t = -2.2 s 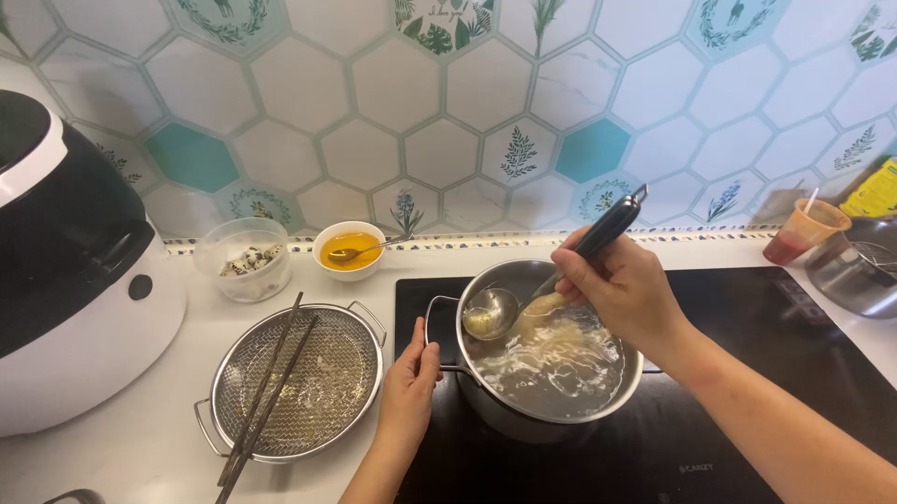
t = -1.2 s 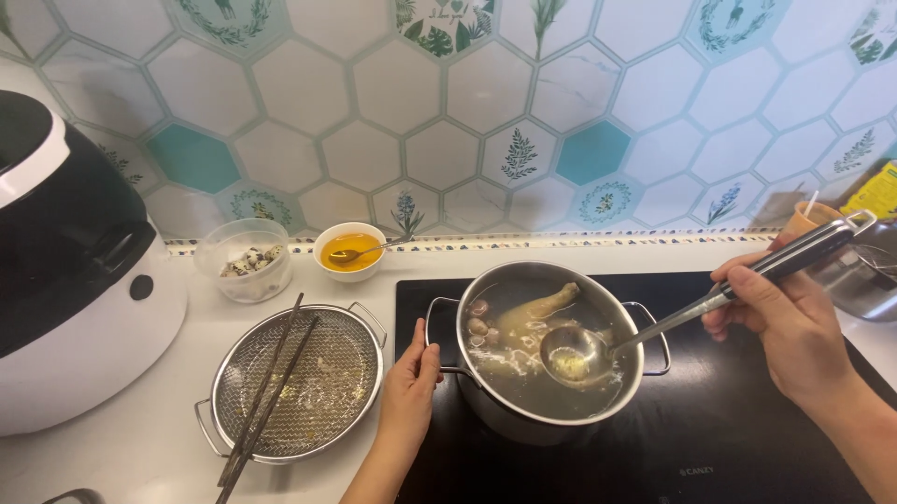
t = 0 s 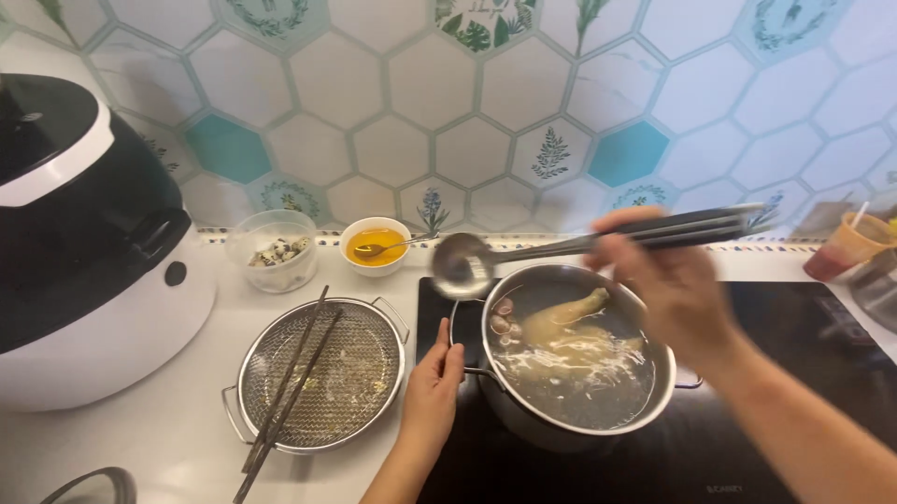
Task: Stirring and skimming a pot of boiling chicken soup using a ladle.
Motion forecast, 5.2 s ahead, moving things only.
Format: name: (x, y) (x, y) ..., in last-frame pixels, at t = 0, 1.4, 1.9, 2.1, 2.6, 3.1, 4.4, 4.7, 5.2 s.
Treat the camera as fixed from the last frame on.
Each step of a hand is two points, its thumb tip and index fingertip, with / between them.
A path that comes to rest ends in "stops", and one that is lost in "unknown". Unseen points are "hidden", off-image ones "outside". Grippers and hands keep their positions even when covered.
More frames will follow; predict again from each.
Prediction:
metal ladle with black handle: (575, 246) (706, 312) (709, 350) (698, 344) (689, 297) (686, 323) (713, 295) (710, 343) (673, 354)
left hand: (460, 350)/(447, 321) (455, 349)/(443, 322) (454, 348)/(442, 322) (454, 347)/(444, 322) (454, 346)/(441, 321) (444, 341)/(429, 306) (444, 343)/(435, 320) (445, 349)/(431, 322) (449, 354)/(437, 325)
right hand: (614, 247)/(599, 231) (719, 337)/(718, 309) (739, 348)/(730, 330) (742, 320)/(723, 317) (708, 314)/(705, 292) (707, 328)/(701, 307) (739, 311)/(735, 291) (745, 360)/(740, 334) (718, 322)/(694, 330)

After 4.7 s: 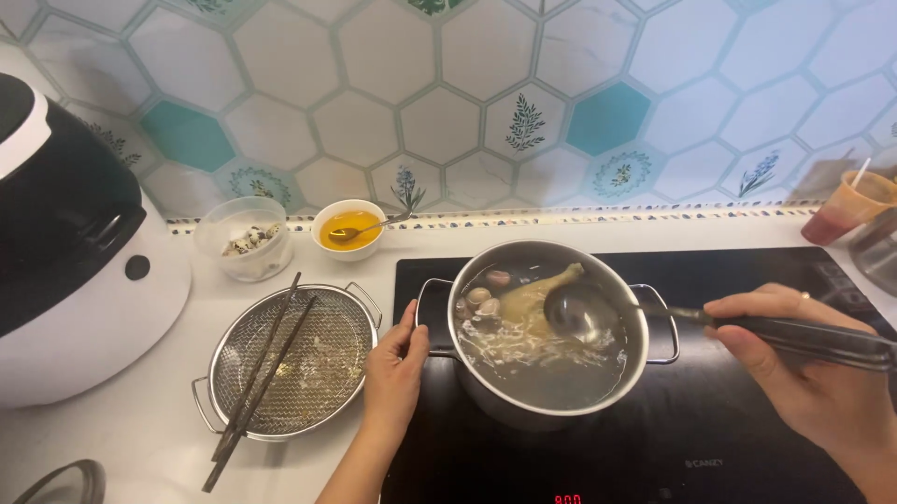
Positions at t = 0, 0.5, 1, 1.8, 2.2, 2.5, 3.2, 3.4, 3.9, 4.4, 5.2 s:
metal ladle with black handle: (687, 316) (656, 330) (684, 272) (684, 329) (677, 273) (674, 273) (670, 303) (681, 302) (679, 265) (678, 283) (689, 282)
left hand: (426, 330)/(415, 304) (432, 335)/(422, 307) (436, 333)/(426, 306) (435, 332)/(424, 306) (434, 331)/(423, 306) (434, 332)/(423, 307) (436, 332)/(425, 307) (434, 331)/(424, 307) (413, 347)/(432, 348) outside (412, 358)/(411, 356)
right hand: (723, 334)/(719, 305) (703, 295)/(680, 304) (711, 288)/(706, 266) (726, 297)/(709, 299) (716, 263)/(700, 258) (690, 293)/(691, 270) (690, 297)/(680, 285) (721, 272)/(704, 274) (714, 272)/(702, 257) (700, 309)/(694, 280) (712, 301)/(710, 275)

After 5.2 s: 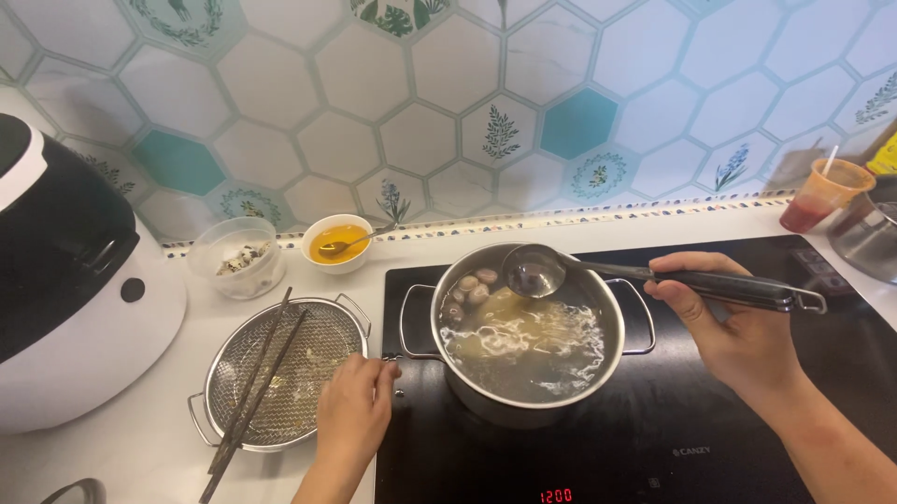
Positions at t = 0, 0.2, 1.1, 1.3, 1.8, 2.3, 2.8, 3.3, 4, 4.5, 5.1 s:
metal ladle with black handle: (642, 274) (639, 286) (631, 271) (630, 263) (646, 317) (600, 325) (620, 316) (624, 261) (636, 312) (632, 315) (622, 269)
left hand: (388, 365)/(388, 364) (390, 319)/(384, 302) (406, 324)/(415, 345) (405, 324)/(415, 346) (404, 324)/(415, 345) (406, 321)/(417, 344) (406, 322)/(417, 345) (407, 324)/(418, 345) (404, 322)/(418, 341) (406, 323)/(420, 332) (406, 326)/(419, 344)
right hand: (663, 291)/(660, 267) (659, 294)/(655, 273) (664, 257)/(650, 255) (656, 271)/(651, 254) (667, 321)/(656, 299) (606, 315)/(597, 313) (646, 271)/(635, 282) (653, 246)/(639, 245) (655, 316)/(647, 299) (662, 271)/(649, 284) (644, 285)/(642, 261)

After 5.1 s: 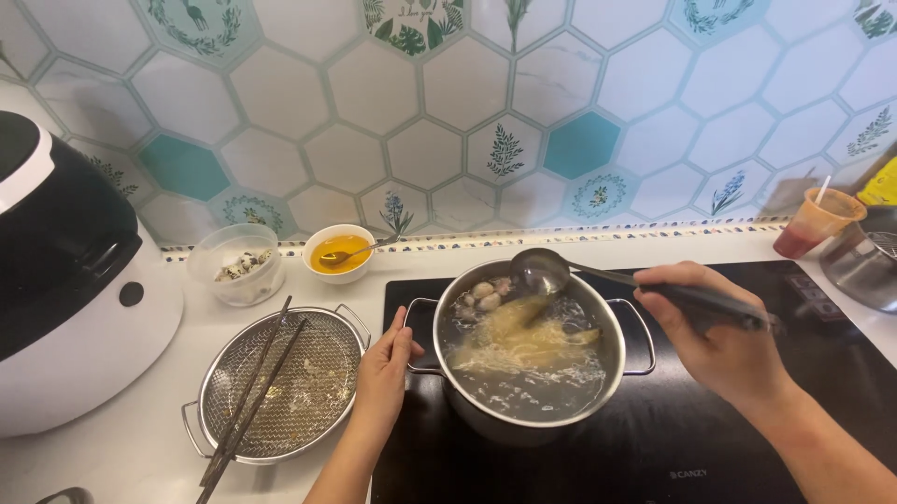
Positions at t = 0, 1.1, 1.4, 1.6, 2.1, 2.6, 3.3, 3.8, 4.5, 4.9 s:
metal ladle with black handle: (628, 281) (588, 343) (596, 320) (627, 321) (626, 379) (604, 388) (643, 280) (630, 302) (649, 323) (642, 327)
right hand: (650, 298)/(648, 274) (605, 368)/(591, 340) (610, 358)/(599, 330) (647, 354)/(634, 325) (638, 407)/(632, 390) (608, 408)/(603, 393) (678, 262)/(659, 265) (643, 331)/(630, 303) (667, 316)/(663, 302) (681, 288)/(665, 300)

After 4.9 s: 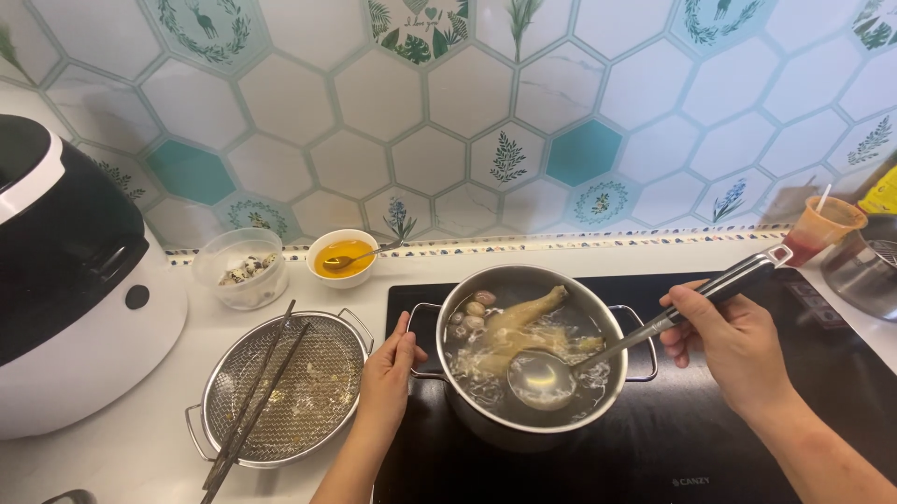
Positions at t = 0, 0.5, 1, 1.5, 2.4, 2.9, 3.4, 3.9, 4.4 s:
metal ladle with black handle: (646, 332) (646, 289) (691, 311) (664, 357) (661, 278) (672, 303) (657, 345) (634, 312) (654, 303)
right hand: (685, 293)/(669, 305) (679, 276)/(667, 273) (714, 338)/(705, 308) (695, 352)/(680, 333) (684, 268)/(677, 260) (684, 325)/(682, 303) (674, 332)/(664, 328) (665, 293)/(648, 297) (675, 328)/(669, 304)

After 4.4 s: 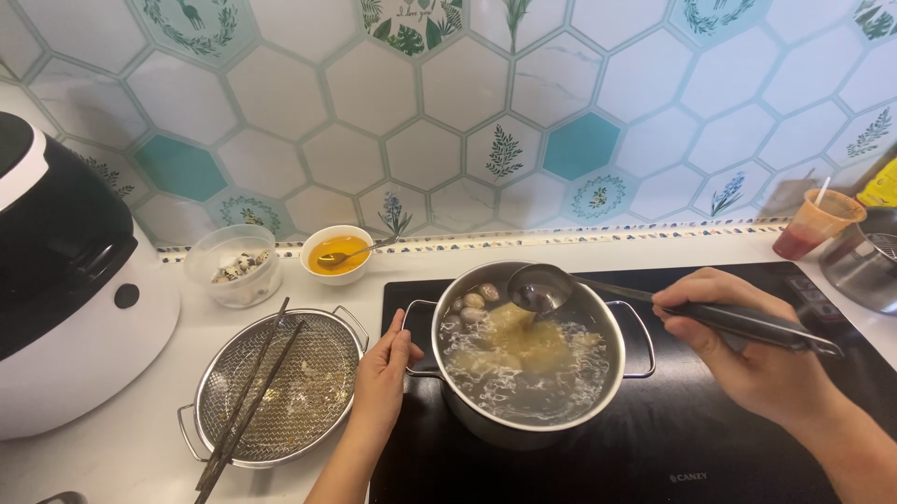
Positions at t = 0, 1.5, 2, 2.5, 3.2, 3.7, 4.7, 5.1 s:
metal ladle with black handle: (652, 298) hidden (594, 412) (611, 381) (604, 346) (617, 324) (591, 329) (600, 353)

